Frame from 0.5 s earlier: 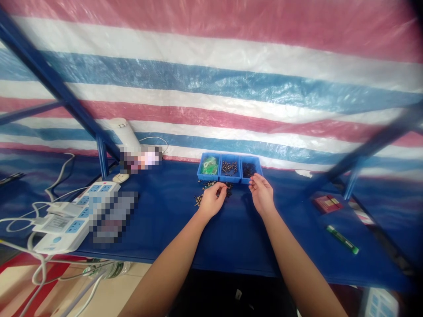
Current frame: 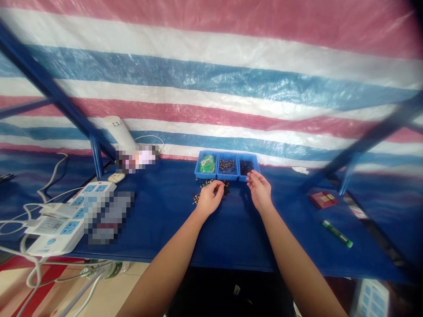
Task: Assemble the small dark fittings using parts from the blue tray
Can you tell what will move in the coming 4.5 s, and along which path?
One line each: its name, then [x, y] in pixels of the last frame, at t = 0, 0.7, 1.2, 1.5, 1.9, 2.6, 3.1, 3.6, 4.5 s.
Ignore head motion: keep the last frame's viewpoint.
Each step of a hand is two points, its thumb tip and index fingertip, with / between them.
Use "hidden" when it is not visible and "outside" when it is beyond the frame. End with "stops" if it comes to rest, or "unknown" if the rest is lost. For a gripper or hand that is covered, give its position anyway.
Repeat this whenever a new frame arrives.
small dark fitting: hidden hidden hidden hidden [225, 197] [225, 189] [227, 186] stops
right hand: [251, 175]/[252, 172] [257, 174]/[254, 169] [235, 186]/[234, 185] [226, 200]/[225, 198] [226, 200]/[224, 201] [228, 192]/[225, 192] [229, 189]/[226, 183] stops

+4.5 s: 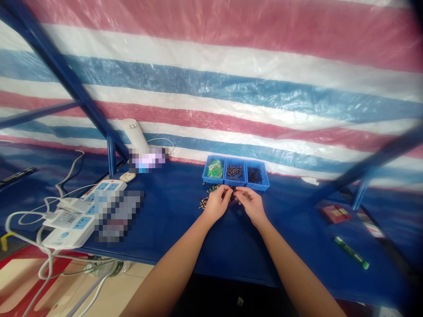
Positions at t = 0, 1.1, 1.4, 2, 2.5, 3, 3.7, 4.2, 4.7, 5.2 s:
small dark fitting: [233, 191] [234, 192] [235, 191] [234, 192] [234, 192] [235, 192] [236, 193] [239, 192] [261, 182] hidden
right hand: [237, 193]/[236, 190] [238, 194]/[236, 191] [238, 194]/[236, 192] [238, 194]/[236, 191] [237, 195]/[236, 192] [238, 195]/[236, 192] [238, 194]/[234, 194] [242, 192]/[240, 192] [262, 184]/[261, 182] [237, 200]/[234, 195]

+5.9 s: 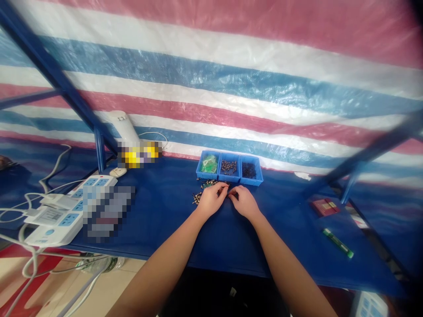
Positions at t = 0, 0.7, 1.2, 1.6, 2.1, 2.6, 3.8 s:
right hand: [232, 195]/[231, 196] [232, 188]/[231, 184] [231, 189]/[230, 186] [231, 189]/[230, 186] [231, 189]/[230, 187] stops

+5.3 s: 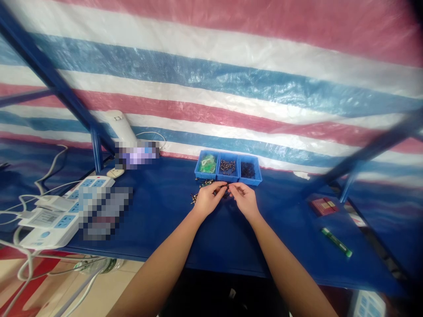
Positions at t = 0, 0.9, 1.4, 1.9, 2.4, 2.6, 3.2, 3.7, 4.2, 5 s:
small dark fitting: [229, 185] [247, 178] hidden hidden hidden hidden hidden hidden hidden hidden
right hand: [231, 187]/[229, 187] [250, 178]/[249, 178] [244, 182]/[243, 177] [232, 194]/[226, 190] [234, 191]/[231, 191] [233, 189]/[229, 188] [232, 189]/[229, 185] [232, 188]/[229, 186] [232, 188]/[229, 185] [230, 188]/[226, 189]

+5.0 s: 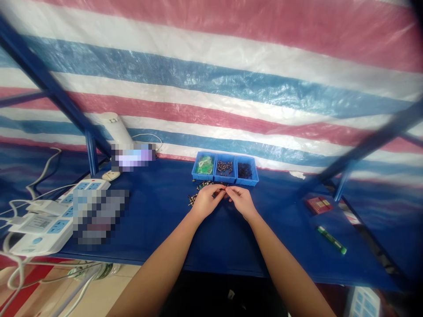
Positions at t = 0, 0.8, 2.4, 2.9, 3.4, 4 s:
small dark fitting: [226, 188] [240, 180] hidden hidden hidden hidden
right hand: [227, 189]/[224, 190] [241, 180]/[242, 178] unknown

